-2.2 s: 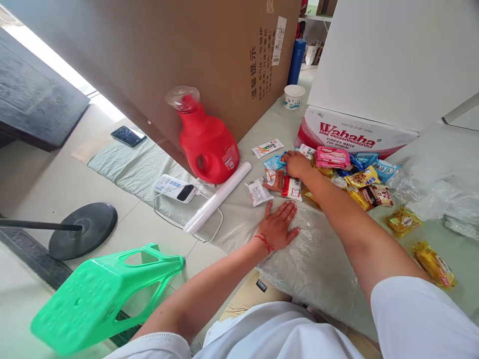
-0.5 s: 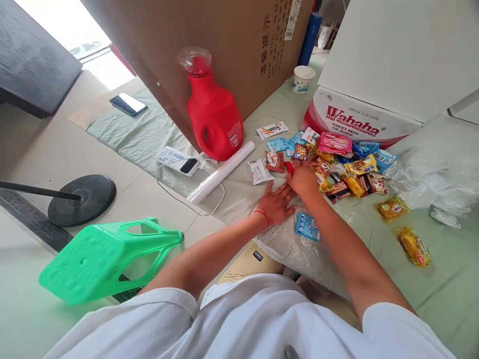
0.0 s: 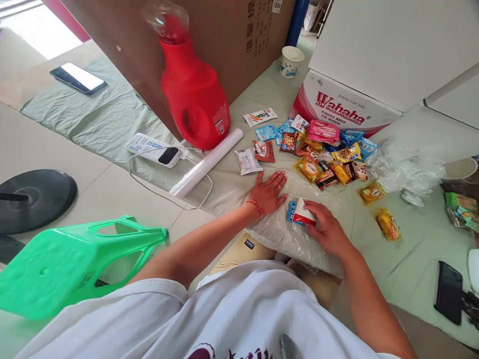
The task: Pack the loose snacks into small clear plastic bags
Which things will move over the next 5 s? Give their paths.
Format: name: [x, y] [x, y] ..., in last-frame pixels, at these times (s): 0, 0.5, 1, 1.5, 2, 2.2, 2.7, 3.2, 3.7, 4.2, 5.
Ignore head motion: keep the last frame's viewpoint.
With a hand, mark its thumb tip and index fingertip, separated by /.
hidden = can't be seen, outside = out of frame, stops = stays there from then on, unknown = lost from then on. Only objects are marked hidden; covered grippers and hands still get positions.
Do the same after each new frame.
red and white snack packet: [305, 212] [300, 216] [300, 216] [297, 218] [297, 211] [298, 210] [299, 212] [292, 207] stops
clear plastic bag: [296, 231] [297, 226] [299, 225] [293, 227] [297, 231] [297, 228] [296, 227] [285, 216] [281, 201] [285, 203] [290, 217]
left hand: [287, 196]/[288, 178] [286, 194]/[288, 179] [272, 193]/[277, 168] [264, 192]/[269, 192] [285, 213]/[297, 212] [286, 223]/[294, 221] [286, 220]/[293, 223] [275, 226]/[291, 206] [258, 181]/[256, 182] [273, 185]/[270, 188] [293, 189]/[289, 192]
right hand: [309, 224]/[301, 208] [315, 194]/[313, 185] [315, 193]/[310, 192] [297, 233]/[291, 225] [299, 222]/[288, 216] [302, 239]/[294, 229] [306, 236]/[300, 236] [302, 203]/[299, 204] [301, 204]/[298, 205] [305, 206]/[301, 206] [294, 214]/[291, 200]

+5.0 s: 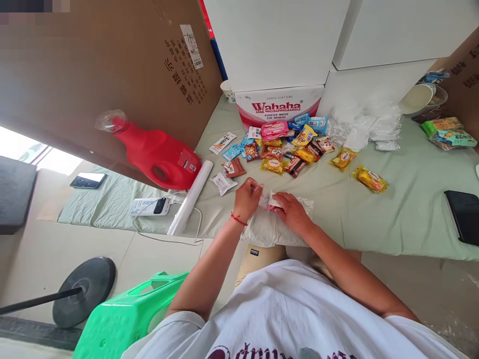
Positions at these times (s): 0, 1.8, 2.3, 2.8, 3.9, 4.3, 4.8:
blue snack packet: hidden [426, 162] [429, 131] [417, 126] stops
red and white snack packet: [276, 203] [420, 169] [425, 138] hidden hidden hidden hidden
clear plastic bag: [270, 211] [425, 164] [429, 132] [417, 126] stops
clear plastic bag: hidden [355, 137] [355, 137] [355, 137] [314, 188] [297, 211] [287, 235]
left hand: [263, 187]/[262, 190] [258, 214]/[256, 211] unknown
right hand: [276, 207]/[269, 196] [428, 166]/[435, 170] [429, 129]/[425, 134] [406, 107]/[405, 108] [324, 187]/[321, 187] [324, 210]/[318, 212] [333, 157]/[333, 152]

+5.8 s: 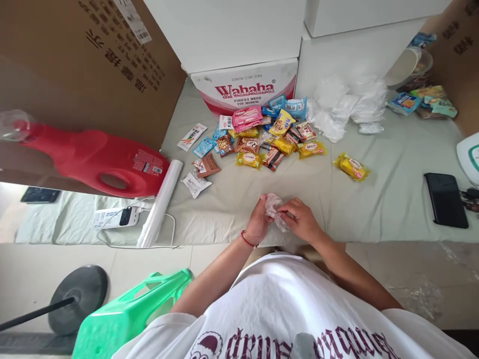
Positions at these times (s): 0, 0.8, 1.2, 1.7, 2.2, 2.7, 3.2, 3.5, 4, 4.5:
clear plastic bag: [275, 209] [299, 212] [305, 217] [301, 208] [301, 207] [306, 210] [306, 211] [302, 216] [292, 214] [285, 210]
left hand: [265, 193]/[275, 200] [277, 206]/[274, 198] [297, 200]/[293, 201] [288, 193]/[283, 198] [281, 191]/[275, 193] [307, 209]/[297, 219] [280, 215]/[271, 218] [275, 215]/[264, 216] [273, 201]/[262, 203] [268, 199]/[256, 199]
right hand: [276, 215]/[275, 215] [322, 207]/[322, 209] [323, 209]/[322, 211] [338, 199]/[319, 198] [328, 206]/[323, 208] [316, 214]/[310, 218] [350, 208]/[342, 210] [350, 210]/[347, 217] [326, 240]/[323, 241] [302, 220]/[296, 207]

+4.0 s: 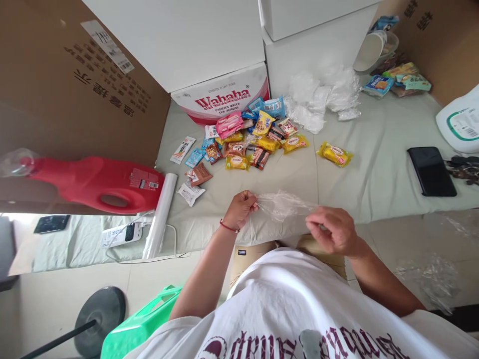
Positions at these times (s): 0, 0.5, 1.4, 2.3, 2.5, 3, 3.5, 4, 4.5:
clear plastic bag: [283, 206] [279, 205] [284, 204] [275, 200] [273, 200] [275, 193] [274, 203] [278, 203] [282, 202]
left hand: [262, 197]/[253, 200] [256, 195]/[246, 197] [264, 197]/[257, 201] [258, 195]/[253, 203] [250, 192]/[245, 199] [249, 196]/[245, 204] [238, 194]/[234, 197] [243, 194]/[242, 189] [251, 196]/[249, 193]
right hand: [311, 225]/[307, 226] [294, 211]/[287, 200] [314, 203]/[305, 203] [289, 204]/[294, 207] [296, 208]/[298, 211] [282, 203]/[292, 204] [310, 205]/[319, 205] [313, 209]/[318, 212] [318, 208]/[323, 212]

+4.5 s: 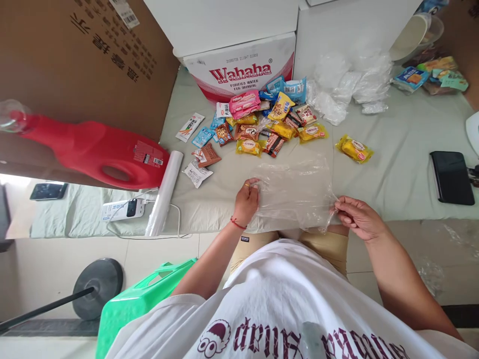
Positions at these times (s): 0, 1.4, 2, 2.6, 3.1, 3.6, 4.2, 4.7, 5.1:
clear plastic bag: [295, 193] [301, 195] [293, 189] [294, 192] [288, 193] [283, 199] [282, 204] [285, 197] [285, 195]
light blue snack packet: [203, 138] [203, 138] [203, 138] [203, 138] [203, 138] [201, 138] [252, 142] [274, 185] [281, 187]
left hand: [263, 183]/[260, 181] [277, 191]/[271, 176] [276, 182]/[277, 170] [267, 179]/[263, 164] [267, 179]/[264, 164] [266, 179]/[264, 165] [265, 179]/[264, 164] stops
right hand: [334, 203]/[337, 207] [325, 173]/[330, 170] [308, 201]/[309, 180] [358, 179]/[353, 179] [278, 132]/[273, 125] [212, 135]/[204, 132] [248, 147]/[247, 144] [278, 195]/[274, 175] [280, 200]/[271, 185]

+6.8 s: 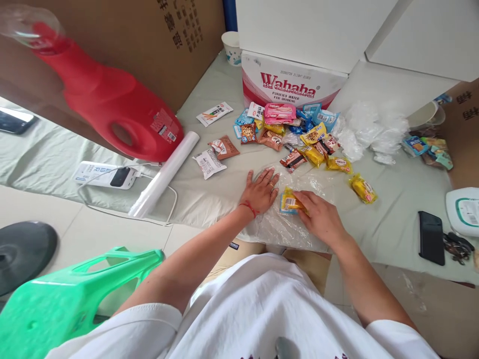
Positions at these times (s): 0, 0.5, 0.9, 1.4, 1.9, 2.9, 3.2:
clear plastic bag: [296, 211] [294, 208] [296, 210] [292, 209] [294, 219] [302, 219] [297, 216]
left hand: [277, 189]/[281, 176] [277, 189]/[279, 175] [274, 186]/[276, 172] [265, 194]/[262, 164] [267, 200]/[276, 166] [277, 220]/[289, 223] [275, 221]/[283, 214]
right hand: [299, 209]/[291, 193] [293, 216]/[286, 198] [302, 181]/[304, 165] [300, 185]/[293, 185] [293, 219]/[281, 217] [294, 219]/[280, 221] [311, 227]/[299, 227]

